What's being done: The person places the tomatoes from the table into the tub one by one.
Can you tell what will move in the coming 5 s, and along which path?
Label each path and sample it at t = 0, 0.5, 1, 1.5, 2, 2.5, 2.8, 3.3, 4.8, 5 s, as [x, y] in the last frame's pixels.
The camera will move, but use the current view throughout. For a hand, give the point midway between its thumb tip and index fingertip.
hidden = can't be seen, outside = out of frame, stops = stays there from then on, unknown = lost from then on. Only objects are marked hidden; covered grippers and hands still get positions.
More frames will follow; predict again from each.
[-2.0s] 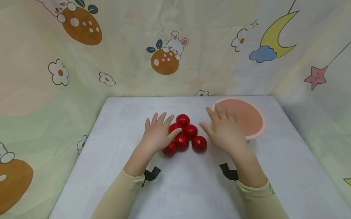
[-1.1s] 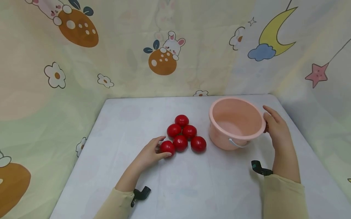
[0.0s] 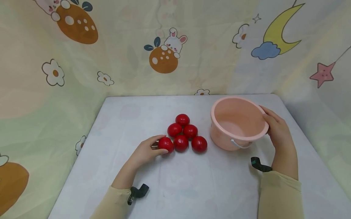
red tomato: [166, 145] [191, 107] [240, 113] [244, 117] [240, 135] stops
left hand: [168, 144] [193, 106] [245, 112] [251, 116] [248, 121] [251, 122] [252, 115] [227, 82] [185, 118] [185, 118]

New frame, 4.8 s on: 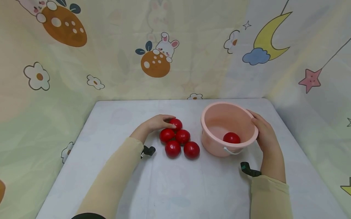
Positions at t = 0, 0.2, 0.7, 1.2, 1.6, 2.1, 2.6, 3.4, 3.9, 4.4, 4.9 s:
red tomato: [175, 125] [176, 125] [176, 125] [175, 123] [177, 109] [200, 93] [230, 107] [231, 123] [230, 126] [227, 126] [215, 131]
left hand: [177, 122] [178, 122] [178, 123] [178, 121] [180, 107] [204, 90] [237, 105] [239, 124] [239, 126] [239, 125] [239, 121]

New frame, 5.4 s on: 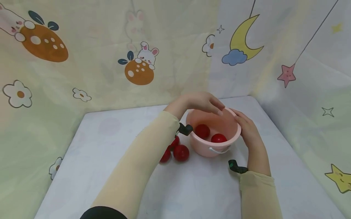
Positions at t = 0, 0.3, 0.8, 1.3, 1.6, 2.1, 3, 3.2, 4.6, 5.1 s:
red tomato: [156, 141] [156, 141] [156, 141] [156, 142] [156, 140] [155, 140] [155, 120] [165, 110] [219, 124] [216, 128]
left hand: [225, 111] [203, 94] [155, 117] [155, 137] [156, 140] [156, 139] [157, 119] [166, 109] [224, 126] [222, 129]

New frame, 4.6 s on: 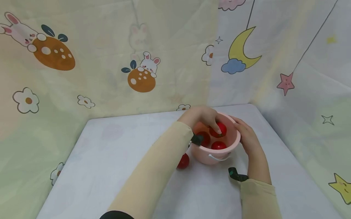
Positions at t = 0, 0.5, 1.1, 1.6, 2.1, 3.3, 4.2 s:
left hand: [223, 131] [221, 134] [223, 130] [218, 115] [182, 114] [171, 144] [172, 145]

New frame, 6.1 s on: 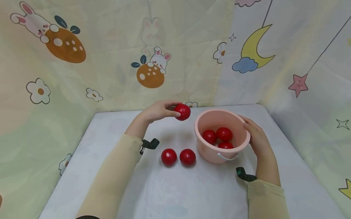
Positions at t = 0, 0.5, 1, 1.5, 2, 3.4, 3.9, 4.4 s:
red tomato: [182, 112] [208, 102] [228, 123] [233, 128] [238, 135] hidden hidden hidden
left hand: [183, 110] [209, 99] [230, 123] [235, 129] [242, 138] [220, 111] [177, 127] [170, 148]

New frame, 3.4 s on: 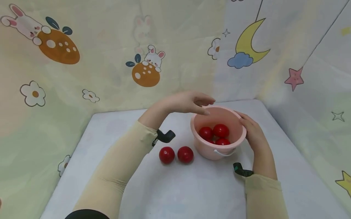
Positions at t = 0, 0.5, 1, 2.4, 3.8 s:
red tomato: [167, 155] [167, 155] [167, 155] [164, 154] [193, 106]
left hand: [214, 108] [172, 126] [166, 147] [167, 153] [197, 103]

